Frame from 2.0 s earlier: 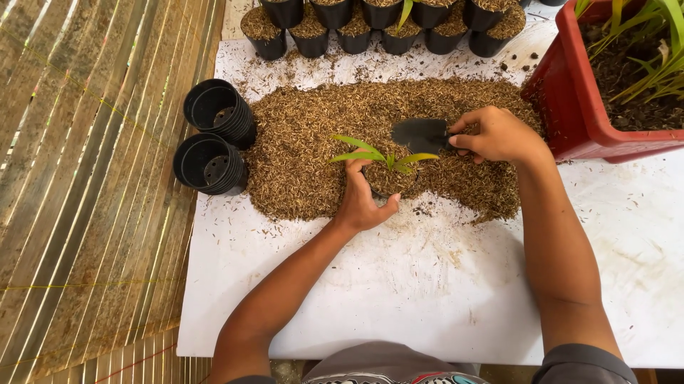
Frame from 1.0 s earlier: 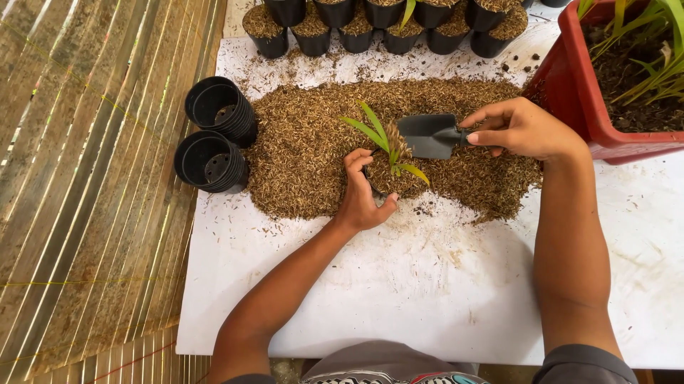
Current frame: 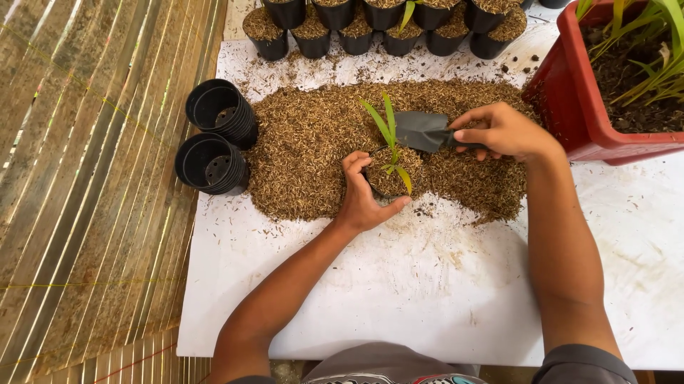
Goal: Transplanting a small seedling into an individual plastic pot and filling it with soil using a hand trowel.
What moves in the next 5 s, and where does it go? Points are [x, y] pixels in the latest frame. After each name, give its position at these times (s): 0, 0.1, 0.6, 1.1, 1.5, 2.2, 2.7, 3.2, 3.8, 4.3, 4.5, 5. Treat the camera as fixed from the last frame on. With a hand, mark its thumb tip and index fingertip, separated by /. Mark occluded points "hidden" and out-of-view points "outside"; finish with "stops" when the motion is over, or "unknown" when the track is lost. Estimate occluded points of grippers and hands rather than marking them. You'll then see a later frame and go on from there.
black hand trowel: [433, 132] [438, 132] [450, 85] [481, 89] [451, 105] [416, 99] [437, 94] [462, 105] [461, 139] [444, 139] [443, 142] [426, 164]
left hand: [408, 198]/[372, 162] [408, 199]/[371, 162] [405, 195]/[374, 161] [411, 199]/[374, 158] [409, 198]/[374, 160] [408, 199]/[374, 160] [409, 198]/[377, 159] [408, 199]/[378, 161] [407, 199]/[386, 178] [409, 200]/[381, 174] stops
right hand: [460, 137]/[451, 130] [469, 136]/[459, 128] [459, 114]/[455, 106] [453, 96]/[456, 98] [431, 113]/[431, 117] [407, 102]/[404, 114] [424, 96]/[430, 117] [445, 108]/[448, 127] [446, 133]/[451, 156] [433, 136]/[432, 150] [431, 135]/[438, 155] [417, 161]/[411, 159]

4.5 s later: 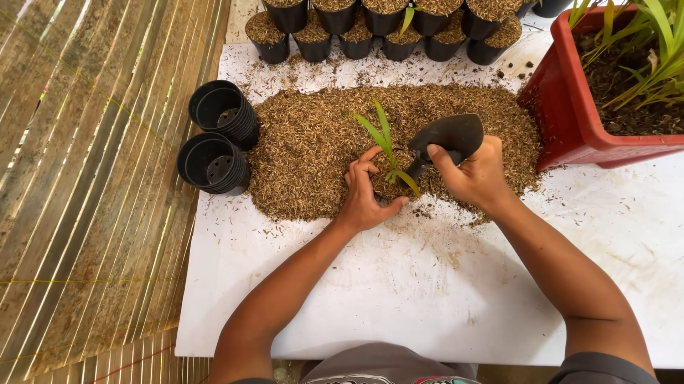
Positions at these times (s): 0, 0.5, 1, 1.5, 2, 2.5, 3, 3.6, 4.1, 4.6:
black hand trowel: [440, 142] [424, 163] [422, 158] [459, 145] [460, 125] [457, 110] [446, 100] [438, 100] [424, 101] [426, 103]
left hand: [407, 200]/[379, 174] [408, 199]/[378, 172] [408, 199]/[377, 172] [408, 200]/[378, 169] [403, 200]/[374, 166] [389, 201]/[380, 163] [383, 201]/[393, 169] [409, 201]/[381, 166] [395, 200]/[377, 158] [392, 200]/[378, 157]
right hand: [429, 135]/[435, 154] [416, 159]/[409, 158] [416, 153]/[409, 152] [442, 141]/[441, 156] [441, 124]/[443, 147] [438, 107]/[445, 132] [435, 99]/[440, 120] [420, 98]/[426, 126] [408, 99]/[416, 125] [411, 101]/[411, 120]

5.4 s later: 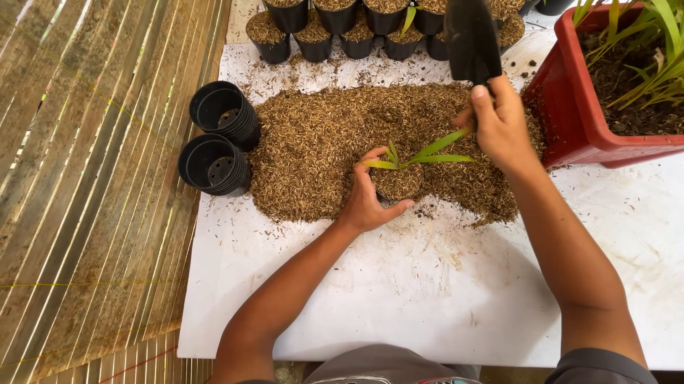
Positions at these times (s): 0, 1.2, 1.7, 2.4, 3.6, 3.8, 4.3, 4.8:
black hand trowel: [476, 55] [438, 111] [444, 110] [436, 118] [487, 155] [501, 135] [556, 194] [556, 210]
right hand: [471, 90]/[464, 81] [455, 142]/[448, 128] [457, 137]/[453, 122] [450, 155]/[452, 130] [514, 176]/[516, 159] [523, 164]/[534, 142] [588, 216]/[580, 214] [573, 233]/[566, 236]

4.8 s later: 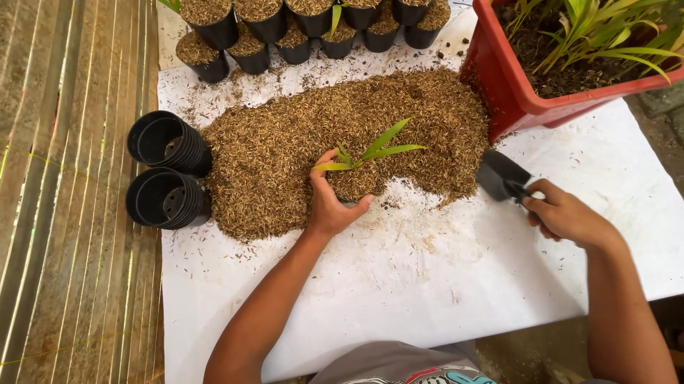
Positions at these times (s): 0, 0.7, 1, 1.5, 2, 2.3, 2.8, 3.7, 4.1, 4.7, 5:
black hand trowel: [510, 180] [444, 138] [418, 94] [481, 218] [437, 171] [448, 148] [423, 180] [427, 184] [435, 164] [399, 170] [387, 181]
right hand: [528, 199]/[523, 204] [463, 149]/[459, 155] [440, 122]/[445, 99] [515, 215]/[518, 220] [463, 170]/[468, 178] [471, 160]/[478, 171] [451, 182]/[458, 190] [451, 192]/[456, 188] [460, 178]/[464, 171] [432, 194]/[416, 176] [414, 208]/[407, 197]

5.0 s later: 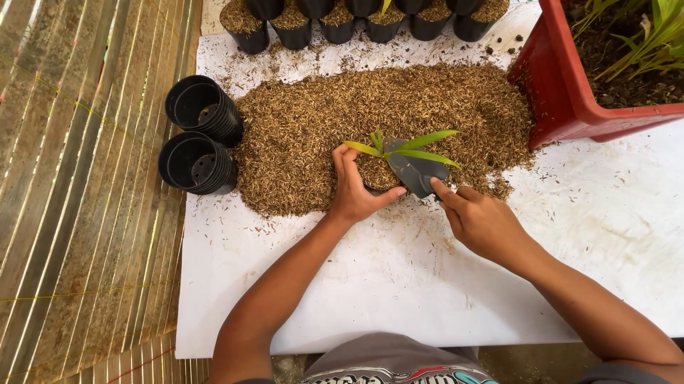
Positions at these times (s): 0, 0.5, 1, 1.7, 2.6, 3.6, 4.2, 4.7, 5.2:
black hand trowel: [420, 174] [423, 167] [428, 167] [488, 180] [460, 159] [422, 170] [419, 166] [413, 162] [416, 166]
left hand: [402, 190]/[364, 153] [388, 188]/[363, 151] [398, 189]/[364, 155] [382, 189]/[364, 148] [381, 193]/[362, 147] [399, 190]/[363, 152] stops
right hand: [445, 205]/[438, 193] [451, 192]/[437, 176] [453, 190]/[439, 189] [518, 195]/[513, 184] [486, 181]/[484, 164] [451, 199]/[436, 182] [451, 191]/[438, 182] [439, 190]/[430, 182] [440, 194]/[430, 185]

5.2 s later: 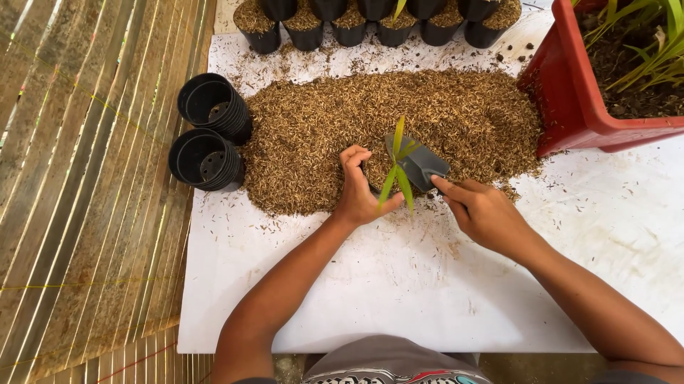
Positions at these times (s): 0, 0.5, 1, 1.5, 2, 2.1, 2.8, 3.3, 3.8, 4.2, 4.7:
black hand trowel: [424, 169] [427, 171] [487, 185] [465, 178] [455, 153] [450, 145] [422, 171] [420, 169] [485, 179] [457, 179] [457, 147]
left hand: [404, 194]/[371, 156] [407, 194]/[371, 158] [401, 196]/[371, 151] [396, 194]/[370, 150] [389, 192]/[366, 154] [388, 193]/[366, 155] [405, 193]/[368, 156] [394, 192]/[367, 156] [391, 190]/[365, 152] [404, 194]/[366, 150] [396, 191]/[367, 152]
right hand: [448, 197]/[438, 188] [448, 203]/[436, 190] [516, 198]/[513, 187] [487, 192]/[486, 179] [484, 173]/[484, 155] [484, 166]/[483, 146] [442, 204]/[433, 193] [448, 196]/[436, 182] [513, 195]/[508, 182] [482, 194]/[477, 185] [490, 173]/[486, 153]

